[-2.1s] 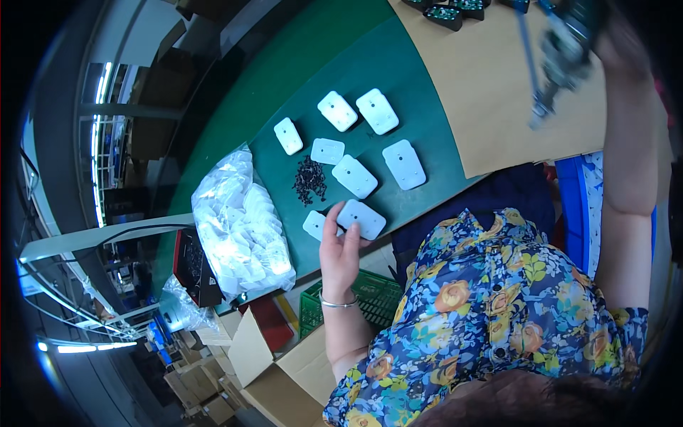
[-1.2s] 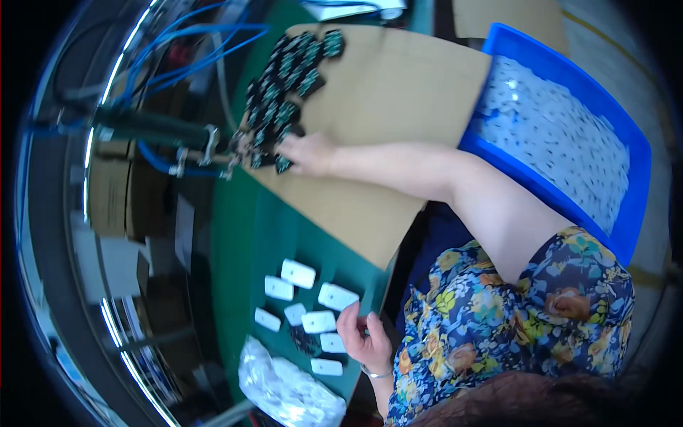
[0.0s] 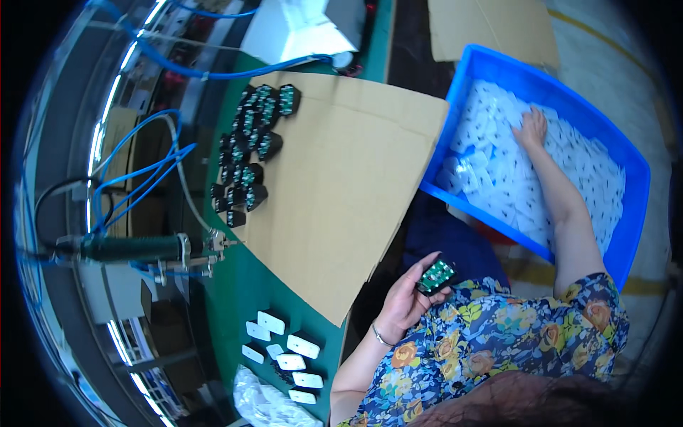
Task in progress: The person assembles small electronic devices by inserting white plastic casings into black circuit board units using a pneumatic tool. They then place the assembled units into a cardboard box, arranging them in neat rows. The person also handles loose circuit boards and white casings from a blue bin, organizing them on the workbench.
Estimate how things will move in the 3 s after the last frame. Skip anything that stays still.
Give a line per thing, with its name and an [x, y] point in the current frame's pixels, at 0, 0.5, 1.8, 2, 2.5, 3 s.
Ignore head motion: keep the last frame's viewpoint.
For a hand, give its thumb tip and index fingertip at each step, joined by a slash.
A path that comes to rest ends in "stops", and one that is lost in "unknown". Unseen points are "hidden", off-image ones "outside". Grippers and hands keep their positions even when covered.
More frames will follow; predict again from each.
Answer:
black circuit board unit: [435, 276] [440, 270] [414, 229] [422, 226] [422, 235] [379, 262]
white plastic cover: hidden [480, 184] [434, 215] [437, 224] [409, 244] [379, 262]
left hand: [419, 263]/[438, 253] [424, 258]/[440, 238] [425, 244]/[394, 219] [431, 241]/[403, 215] [434, 253]/[403, 224] [380, 270]/[356, 244]
right hand: [517, 129]/[526, 115] [489, 199]/[484, 172] [441, 174]/[419, 187] [444, 177]/[410, 188] [447, 180]/[402, 187] [385, 255]/[363, 234]

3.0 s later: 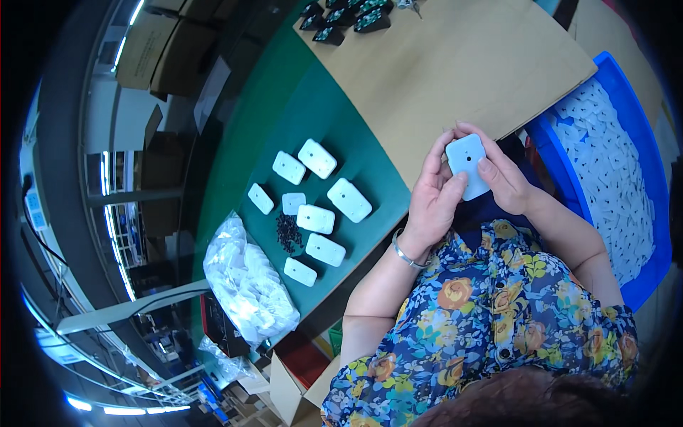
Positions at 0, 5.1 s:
black circuit board unit: [468, 167] [485, 150]
white plastic cover: [468, 167] [486, 149]
left hand: [468, 176]/[449, 133] [473, 151]/[472, 134]

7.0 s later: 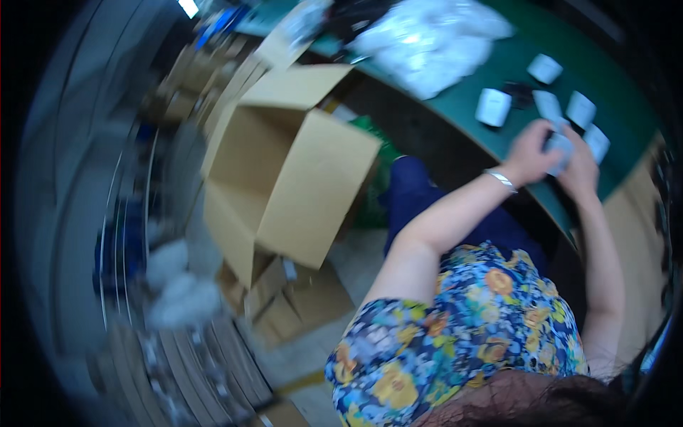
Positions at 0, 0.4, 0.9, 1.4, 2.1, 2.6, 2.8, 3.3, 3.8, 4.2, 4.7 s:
black circuit board unit: [557, 153] [583, 169] [590, 183] [604, 190] [163, 81] [276, 184] [299, 188] [286, 191] [247, 198] [244, 208] [243, 200]
white plastic cover: [558, 153] [588, 175] [589, 191] [607, 197] [192, 67] [287, 186] [310, 190] [296, 195] hidden hidden hidden
black device with white cover: [566, 137] [589, 145] [597, 156] [482, 79] [233, 46] [250, 121] [256, 140] [267, 173] [267, 173] hidden hidden
black device with white cover: hidden hidden hidden hidden hidden hidden hidden [336, 192] [317, 186] [273, 177] [274, 172]
left hand: [558, 153]/[552, 130] [588, 181]/[580, 153] [589, 191]/[593, 164] [605, 209]/[606, 178] [185, 80]/[203, 65] [276, 183]/[293, 186] [300, 186]/[315, 193] [289, 192]/[299, 196] [256, 197]/[249, 202] [261, 200]/[245, 207] [274, 171]/[272, 175]
right hand: [556, 156]/[564, 127] [584, 173]/[596, 147] [591, 185]/[608, 157] [614, 201]/[624, 184] [259, 57]/[253, 37] [296, 186]/[306, 186] [322, 192]/[332, 191] [326, 188]/[339, 190] [318, 177]/[321, 186] [278, 161]/[275, 174] [277, 158]/[277, 174]

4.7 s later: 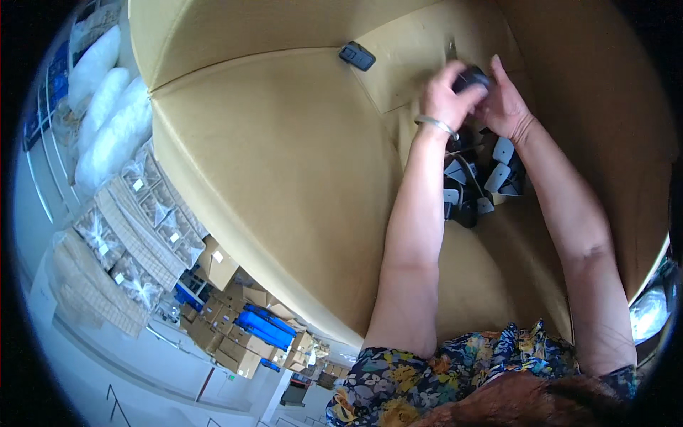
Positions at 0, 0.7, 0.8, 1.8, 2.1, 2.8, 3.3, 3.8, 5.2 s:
black device with white cover: [471, 81] [380, 41] [378, 42] [370, 48] stops
black device with white cover: [433, 118] [433, 118] [433, 118] [389, 29] [390, 39] stops
black device with white cover: hidden hidden hidden [488, 99] [475, 90] [426, 35] [412, 30] stops
black device with white cover: [455, 137] [455, 137] [455, 137] [455, 137] [455, 137] [462, 135] [474, 89] [451, 29] [451, 29]
black device with white cover: [517, 123] [517, 123] [517, 123] [517, 123] [517, 123] [517, 123] [515, 125] [513, 128] [469, 32]
black device with white cover: [504, 151] [504, 151] [504, 151] [504, 151] [504, 151] [504, 151] [504, 151] [504, 151] [517, 125]
left hand: [472, 83]/[451, 63] [392, 51]/[380, 35] [392, 51]/[379, 35] [406, 33]/[376, 27] [485, 101]/[476, 69] [441, 40]/[413, 31] [475, 92]/[464, 72] [456, 48]/[423, 42] [488, 42]/[458, 25]
right hand: [490, 59]/[464, 74] [479, 127]/[477, 119] [480, 126]/[478, 115] [487, 101]/[489, 92] [480, 70]/[471, 78] [473, 146]/[458, 131] [483, 103]/[475, 79] [506, 141]/[514, 118] [519, 119]/[528, 110]

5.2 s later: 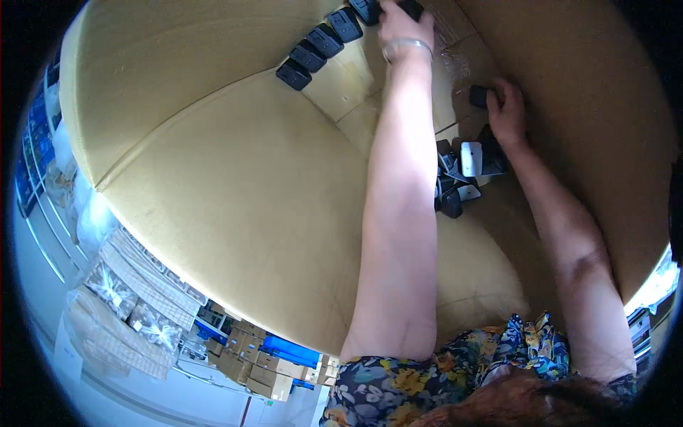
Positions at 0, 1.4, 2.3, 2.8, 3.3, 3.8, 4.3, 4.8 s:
black device with white cover: [409, 11] outside hidden hidden hidden hidden hidden hidden
black device with white cover: [482, 97] [427, 10] hidden hidden hidden hidden hidden hidden
black device with white cover: [472, 159] [472, 159] [472, 151] [347, 79] [338, 81] [318, 86] [319, 93] [319, 93]
black device with white cover: hidden hidden hidden [446, 153] [445, 154] [443, 137] [395, 88] [334, 81]
left hand: [432, 16]/[397, 7] [421, 12]/[413, 17] [446, 117]/[440, 107] [373, 79]/[354, 80] [347, 83]/[323, 77] [333, 87]/[311, 81] [396, 85]/[381, 76] [385, 112]/[374, 123]
right hand: [489, 91]/[497, 79] [489, 114]/[495, 97] [471, 165]/[469, 125] [457, 93]/[453, 99] [444, 151]/[446, 123] [445, 150]/[446, 124] [421, 93]/[418, 99] [434, 163]/[421, 137]

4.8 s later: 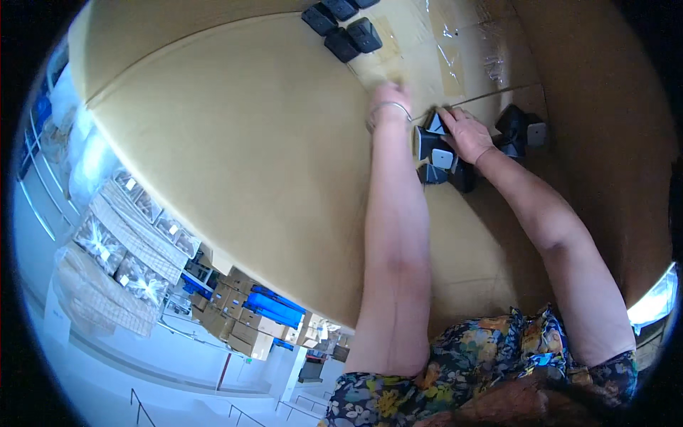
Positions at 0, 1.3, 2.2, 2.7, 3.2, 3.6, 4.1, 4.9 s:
black device with white cover: [439, 123] [378, 17] stops
black device with white cover: hidden [470, 147] [436, 35] [420, 34] [402, 9] stops
black device with white cover: [511, 120] hidden hidden hidden [511, 116] [492, 80] [424, 1] outside
black device with white cover: [509, 146] [509, 146] [509, 146] [509, 146] [509, 146] [509, 146] [509, 146] [474, 82]
black device with white cover: [536, 133] [536, 133] [536, 133] [536, 133] [536, 133] [536, 133] [536, 133] [510, 56]
left hand: [406, 75]/[393, 85] [398, 22]/[368, 17] [445, 37]/[424, 26] [430, 42]/[414, 38] [471, 56]/[458, 61] [475, 71]/[468, 68] [437, 31]/[426, 22] [477, 86]/[462, 71]
right hand: [450, 135]/[441, 106] [470, 93]/[469, 82] [454, 61]/[456, 26] [443, 59]/[435, 38] [504, 118]/[512, 88] [491, 82]/[501, 74] [450, 21]/[448, 10] [499, 66]/[512, 42]

